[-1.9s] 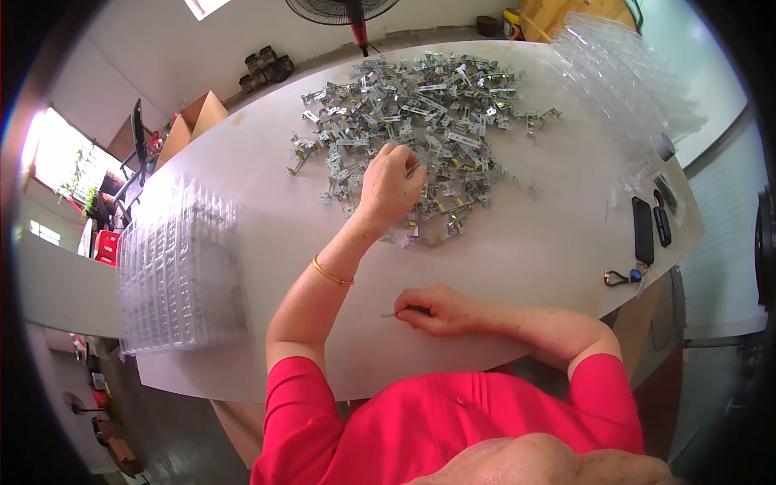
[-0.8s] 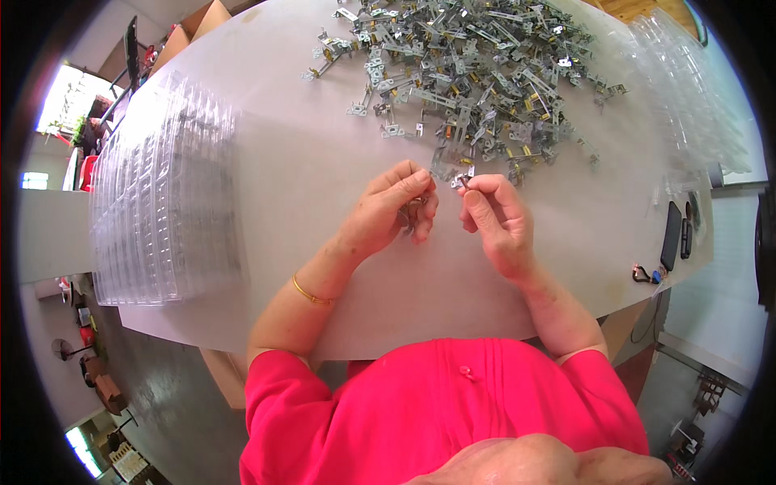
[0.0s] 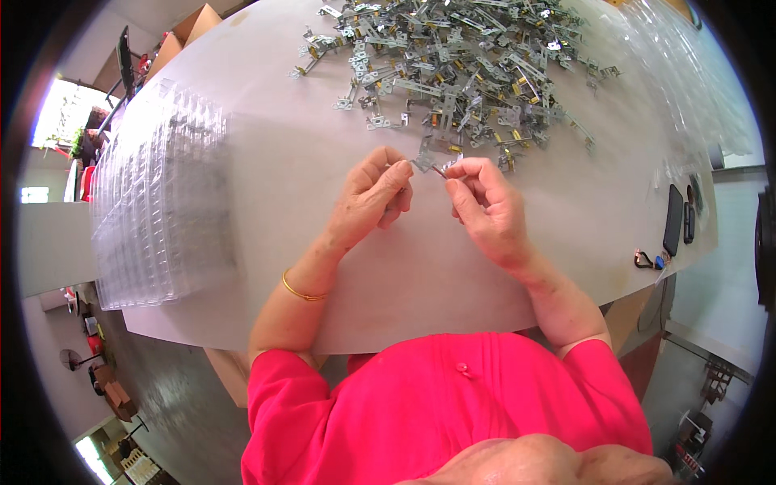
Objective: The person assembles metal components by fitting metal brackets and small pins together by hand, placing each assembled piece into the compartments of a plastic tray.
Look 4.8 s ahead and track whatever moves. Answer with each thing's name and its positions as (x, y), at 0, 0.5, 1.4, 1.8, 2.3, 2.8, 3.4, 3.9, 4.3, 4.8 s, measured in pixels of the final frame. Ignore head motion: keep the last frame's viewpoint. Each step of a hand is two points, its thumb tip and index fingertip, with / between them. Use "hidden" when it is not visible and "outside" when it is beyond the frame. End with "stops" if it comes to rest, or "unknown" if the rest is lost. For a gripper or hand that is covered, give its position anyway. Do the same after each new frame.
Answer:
thin metal pin tool: (444, 176) (442, 180) (448, 175) (446, 174) (441, 179) (457, 181) (461, 174) (462, 168) (439, 189) (435, 186)
metal hinge bracket: (398, 186) (416, 183) (396, 184) (396, 190) (429, 195) (411, 206) (418, 185) (405, 179) (415, 185) (414, 186)
left hand: (404, 160)/(409, 175) (423, 175)/(418, 179) (396, 153)/(408, 173) (402, 160)/(411, 178) (422, 181)/(418, 193) (422, 181)/(423, 198) (402, 158)/(437, 187) (394, 159)/(424, 162) (422, 176)/(423, 197) (421, 181)/(409, 189)
right hand: (450, 187)/(450, 177) (449, 188)/(447, 176) (451, 182)/(451, 185) (450, 183)/(451, 185) (457, 180)/(443, 187) (458, 191)/(464, 193) (464, 184)/(464, 183) (465, 174)/(465, 169) (444, 196)/(446, 195) (445, 193)/(449, 173)

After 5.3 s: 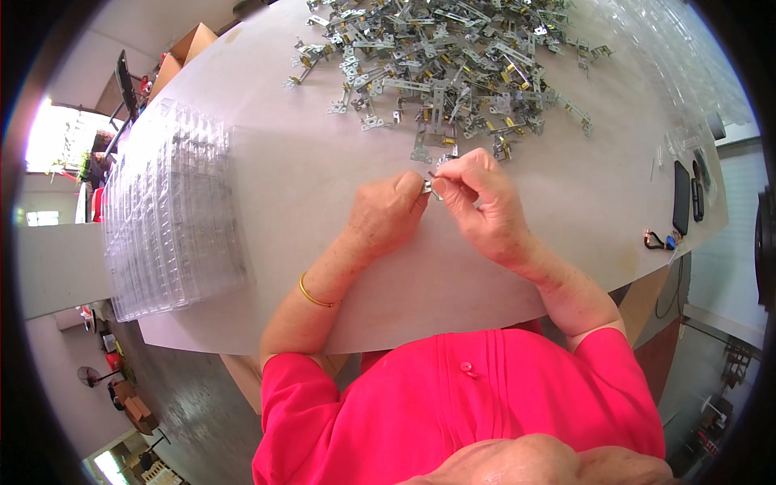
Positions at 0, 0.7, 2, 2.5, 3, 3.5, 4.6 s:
thin metal pin tool: (436, 179) (438, 170) (433, 176) (459, 148) (441, 166) (437, 167) (424, 200)
metal hinge bracket: (422, 189) (405, 182) (416, 191) (435, 179) (422, 166) (402, 157) (309, 169)
left hand: (423, 189)/(411, 190) (408, 170)/(413, 194) (419, 187)/(413, 187) (426, 194)/(429, 198) (417, 178)/(416, 171) (402, 167)/(399, 163) (313, 177)/(299, 181)
right hand: (441, 186)/(444, 178) (444, 177)/(445, 181) (439, 180)/(436, 180) (466, 152)/(466, 148) (448, 175)/(454, 173) (441, 176)/(449, 176) (421, 206)/(425, 204)

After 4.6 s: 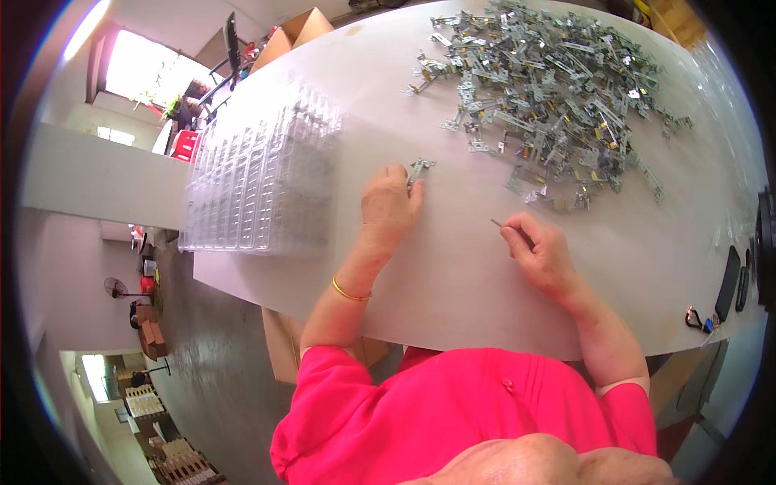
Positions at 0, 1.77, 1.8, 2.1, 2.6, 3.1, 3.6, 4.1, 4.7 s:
thin metal pin tool: (509, 229) (528, 217) (528, 216) (528, 214) (526, 223) (508, 237) (501, 239) stops
metal hinge bracket: (415, 173) (194, 209) (194, 209) (201, 203) hidden hidden hidden hidden hidden
metal hinge bracket: hidden hidden hidden hidden hidden hidden hidden (483, 138) (452, 137)
left hand: (417, 181)/(403, 181) (197, 210)/(195, 214) (196, 209)/(195, 213) (206, 205)/(203, 208) (198, 203)/(196, 208) (414, 185)/(417, 174) (480, 156)/(483, 145) (468, 145)/(472, 140) (437, 118)/(445, 118)
right hand: (505, 233)/(509, 232) (526, 217)/(527, 224) (526, 217)/(527, 223) (526, 215)/(528, 222) (527, 223)/(529, 230) (502, 241)/(504, 240) (499, 245)/(504, 241) stops

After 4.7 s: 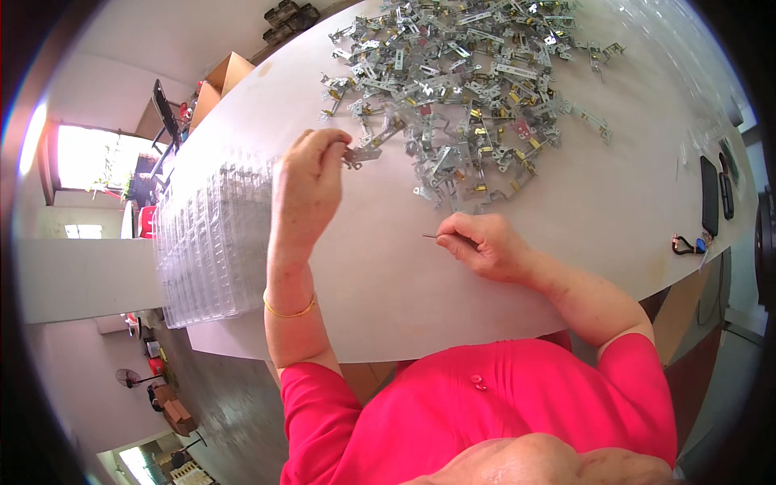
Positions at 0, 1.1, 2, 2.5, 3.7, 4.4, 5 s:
thin metal pin tool: (444, 236) (437, 241) (423, 196) (425, 208) (428, 208) (436, 221) (436, 218)
metal hinge bracket: (359, 155) (395, 239) (401, 222) (407, 215) (400, 217) (431, 242) (405, 239)
left hand: (337, 143)/(346, 139) (363, 229)/(360, 214) (396, 200)/(411, 207) (410, 214)/(413, 212) (399, 213)/(409, 213) (435, 243)/(432, 236) (404, 210)/(417, 222)
right hand: (443, 244)/(447, 238) (444, 244)/(443, 237) (428, 202)/(430, 200) (433, 213)/(431, 200) (431, 215)/(433, 213) (432, 219)/(434, 222) (430, 222)/(428, 217)

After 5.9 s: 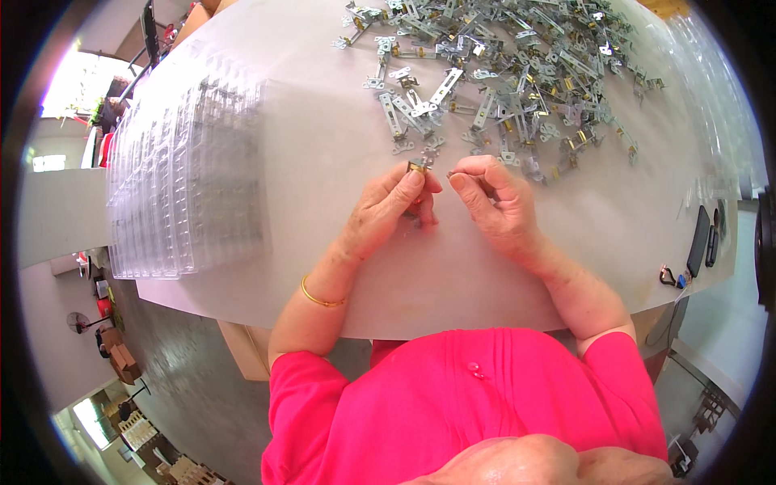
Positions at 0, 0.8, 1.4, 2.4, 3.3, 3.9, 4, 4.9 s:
thin metal pin tool: (462, 178) (447, 175) (467, 171) (443, 174) (461, 160) (451, 169) (451, 170) (462, 166)
metal hinge bracket: (416, 188) (428, 179) (444, 194) (438, 188) (434, 194) (426, 175) (427, 173) (430, 188)
left hand: (412, 170)/(434, 190) (426, 187)/(418, 193) (439, 207)/(428, 202) (434, 195)/(425, 201) (439, 205)/(428, 193) (432, 190)/(423, 169) (435, 190)/(424, 167) (426, 200)/(416, 195)
right hand: (456, 185)/(458, 176) (455, 182)/(455, 166) (463, 178)/(466, 169) (460, 177)/(447, 171) (466, 167)/(457, 163) (457, 180)/(453, 167) (458, 182)/(453, 167) (465, 176)/(463, 171)

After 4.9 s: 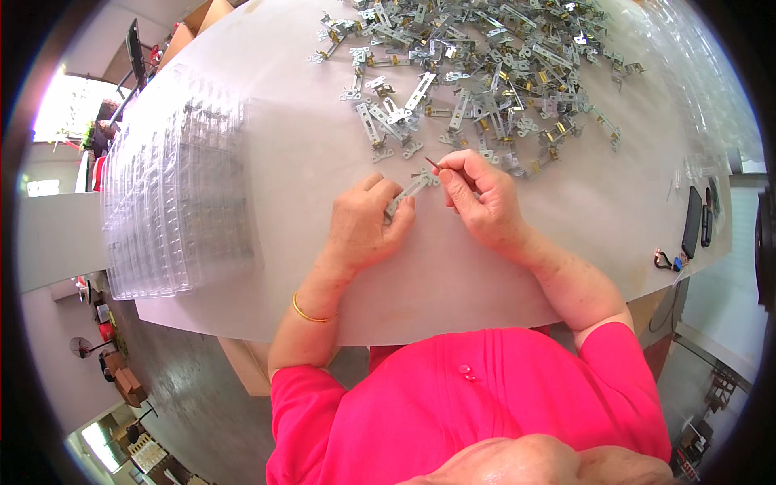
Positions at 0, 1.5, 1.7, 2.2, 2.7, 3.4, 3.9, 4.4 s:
thin metal pin tool: (439, 166) (437, 171) (417, 194) (425, 195) (416, 208) (399, 227) (394, 231) (406, 205)
metal hinge bracket: (410, 192) (90, 216) (100, 190) (123, 167) hidden hidden hidden hidden
metal hinge bracket: (371, 129) (371, 129) (371, 129) (371, 129) (371, 129) (369, 131) (370, 150) (347, 175)
left hand: (408, 204)/(397, 200) (88, 217)/(92, 222) (99, 189)/(100, 197) (121, 169)/(116, 175) (97, 173)/(96, 178) (372, 119)/(362, 131) (374, 127)/(361, 138) (343, 161)/(329, 160)
right hand: (443, 176)/(440, 172) (438, 175)/(436, 178) (421, 198)/(422, 200) (429, 200)/(428, 198) (416, 210)/(414, 206) (402, 235)/(400, 229) (401, 240)/(399, 234) (407, 212)/(406, 208)

